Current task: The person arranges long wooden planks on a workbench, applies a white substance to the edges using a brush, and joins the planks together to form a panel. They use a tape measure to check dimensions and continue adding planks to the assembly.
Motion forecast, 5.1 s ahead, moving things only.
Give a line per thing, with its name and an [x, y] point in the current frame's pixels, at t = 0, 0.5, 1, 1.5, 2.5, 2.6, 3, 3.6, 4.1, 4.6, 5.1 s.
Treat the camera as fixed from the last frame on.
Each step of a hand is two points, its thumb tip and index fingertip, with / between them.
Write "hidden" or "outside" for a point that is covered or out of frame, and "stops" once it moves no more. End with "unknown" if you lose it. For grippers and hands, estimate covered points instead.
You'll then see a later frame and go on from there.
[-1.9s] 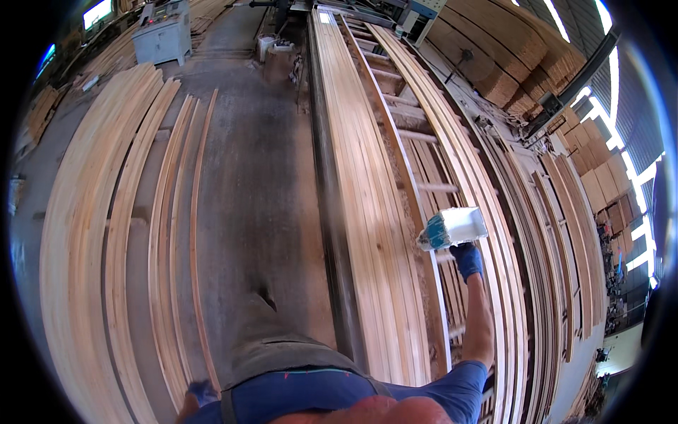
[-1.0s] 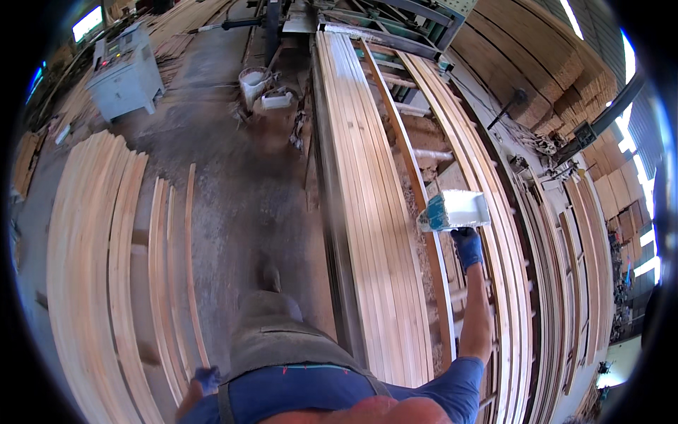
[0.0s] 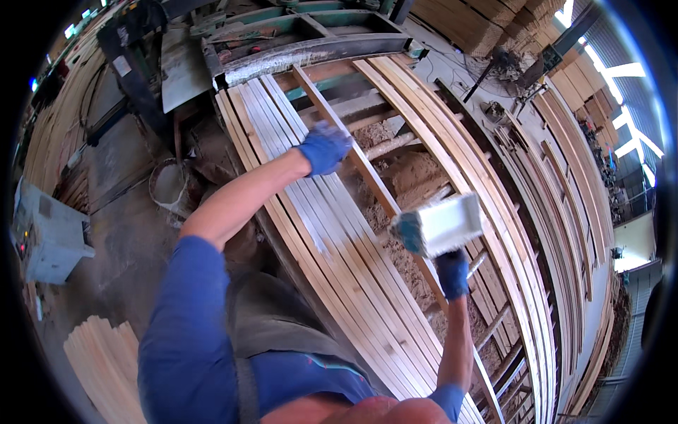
white and teal glue roller applicator: [439, 226] [490, 218] [347, 84] [339, 53] [336, 70] [328, 56] [336, 63] [277, 60] [288, 124] [247, 79] [235, 72]
left hand: [339, 164]/[349, 143] [361, 165]/[362, 164] [245, 160]/[246, 148] [217, 275]/[214, 277] [200, 293]/[206, 295] [196, 298]/[204, 300] [211, 293]/[218, 294] [217, 213]/[223, 215] [232, 136]/[249, 135] [228, 133]/[249, 134] [227, 133]/[253, 134]
right hand: [438, 250]/[443, 243] [476, 243]/[485, 233] [344, 96]/[350, 96] [338, 69]/[342, 69] [334, 85]/[340, 94] [326, 70]/[331, 78] [333, 82]/[340, 88] [278, 81]/[282, 86] [280, 141]/[286, 139] [246, 102]/[252, 105] [239, 94]/[244, 98]

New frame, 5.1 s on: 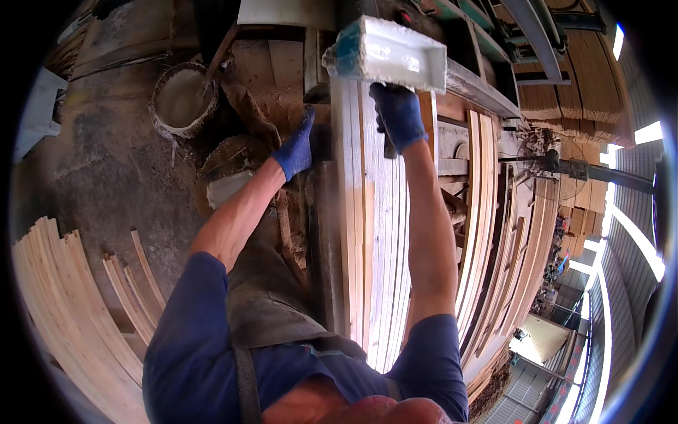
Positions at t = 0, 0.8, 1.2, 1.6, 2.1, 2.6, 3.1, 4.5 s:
white and teal glue roller applicator: [389, 55] [394, 93] [382, 324] [371, 404] [425, 276] [409, 339] [392, 409] outside
left hand: [311, 109]/[339, 126] [310, 103]/[337, 118] [242, 156]/[267, 160] [210, 280]/[212, 286] [243, 304]/[245, 302] [290, 364]/[289, 358] [276, 395]/[274, 391] outside
right hand: [374, 91]/[376, 102] [375, 125]/[375, 134] [371, 342]/[377, 330] [364, 411]/[366, 402] [410, 293]/[414, 283] [397, 349]/[398, 342] [383, 414]/[385, 410] outside

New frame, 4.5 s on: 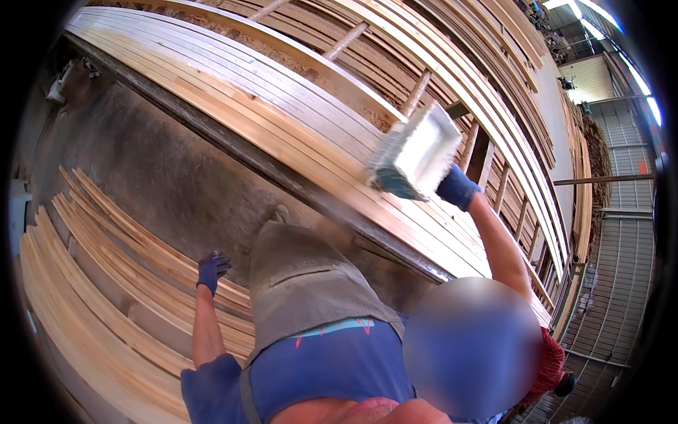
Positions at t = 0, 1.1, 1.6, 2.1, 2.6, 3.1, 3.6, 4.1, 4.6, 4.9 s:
white and teal glue roller applicator: [417, 154] [514, 256] [514, 264] [535, 291] [535, 294] [547, 311] [546, 312] [551, 319] [546, 312] [545, 317]
left hand: [215, 251]/[222, 254] [420, 325]/[417, 321] [508, 310]/[513, 300] [471, 350]/[467, 350] [476, 349]/[474, 348] [474, 359]/[473, 358] [484, 359]/[483, 357] [520, 338]/[518, 336] [493, 354]/[492, 353] [500, 348]/[498, 346]
right hand: [422, 177]/[418, 161] [514, 268]/[511, 262] [513, 270]/[508, 267] [533, 297]/[534, 292] [534, 299]/[532, 295] [545, 316]/[546, 311] [545, 315]/[544, 312] [550, 324]/[550, 321] [545, 316]/[545, 312] [544, 321]/[543, 319]

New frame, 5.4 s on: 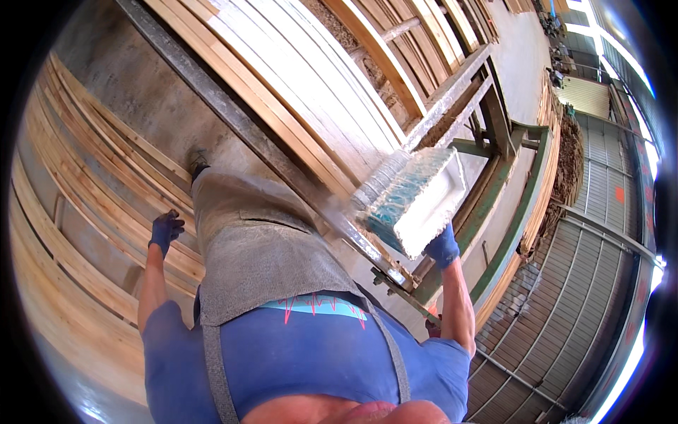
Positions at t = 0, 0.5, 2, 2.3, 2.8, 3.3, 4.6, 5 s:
white and teal glue roller applicator: [415, 201] [413, 197] [401, 150] [428, 186] outside hidden hidden hidden
left hand: [174, 211]/[178, 214] [162, 178]/[169, 180] [166, 190]/[172, 192] [164, 223]/[169, 230] [127, 177]/[133, 176] [85, 77]/[91, 79] unknown
right hand: [411, 223]/[411, 206] [408, 218]/[407, 203] [395, 180]/[400, 166] [409, 215]/[416, 195] [241, 2]/outside unknown

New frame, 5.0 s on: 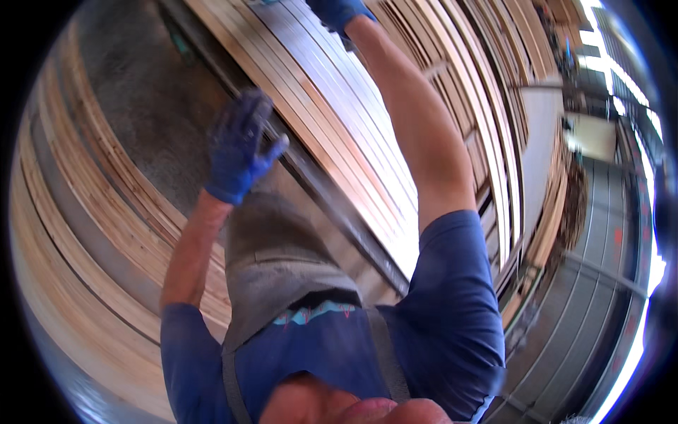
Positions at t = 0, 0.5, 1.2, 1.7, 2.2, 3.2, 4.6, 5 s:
white and teal glue roller applicator: [269, 2] [443, 253] [318, 60] hidden outside outside hidden hidden
left hand: [273, 136]/[259, 102] [295, 115]/[297, 81] [169, 124]/[166, 115] [114, 47]/[115, 48] unknown
right hand: [298, 7]/[299, 4] [449, 262]/[440, 251] [316, 87]/[326, 59] unknown

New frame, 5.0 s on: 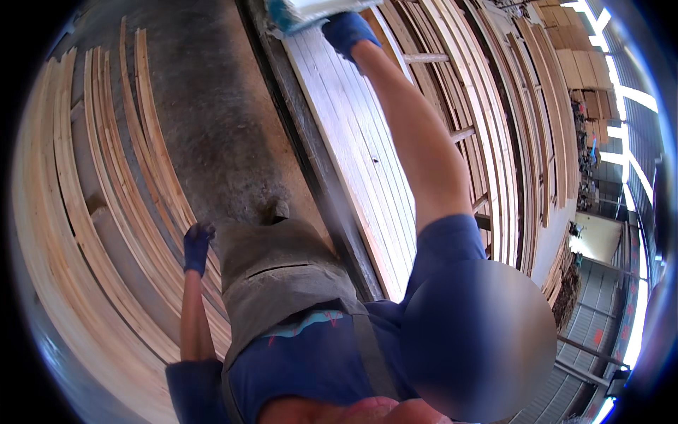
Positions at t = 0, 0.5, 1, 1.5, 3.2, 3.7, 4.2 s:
white and teal glue roller applicator: [317, 10] [338, 79] [405, 356] [423, 242] [348, 81] outside outside
left hand: [204, 225]/[208, 222] [178, 157]/[183, 159] [204, 174]/[204, 179] [176, 174]/[178, 180] [159, 33]/[160, 37] [153, 23]/[154, 27] outside
right hand: [326, 23]/[325, 16] [336, 122]/[338, 126] [397, 367]/[404, 360] [408, 258]/[418, 245] [326, 91]/[334, 88] outside outside

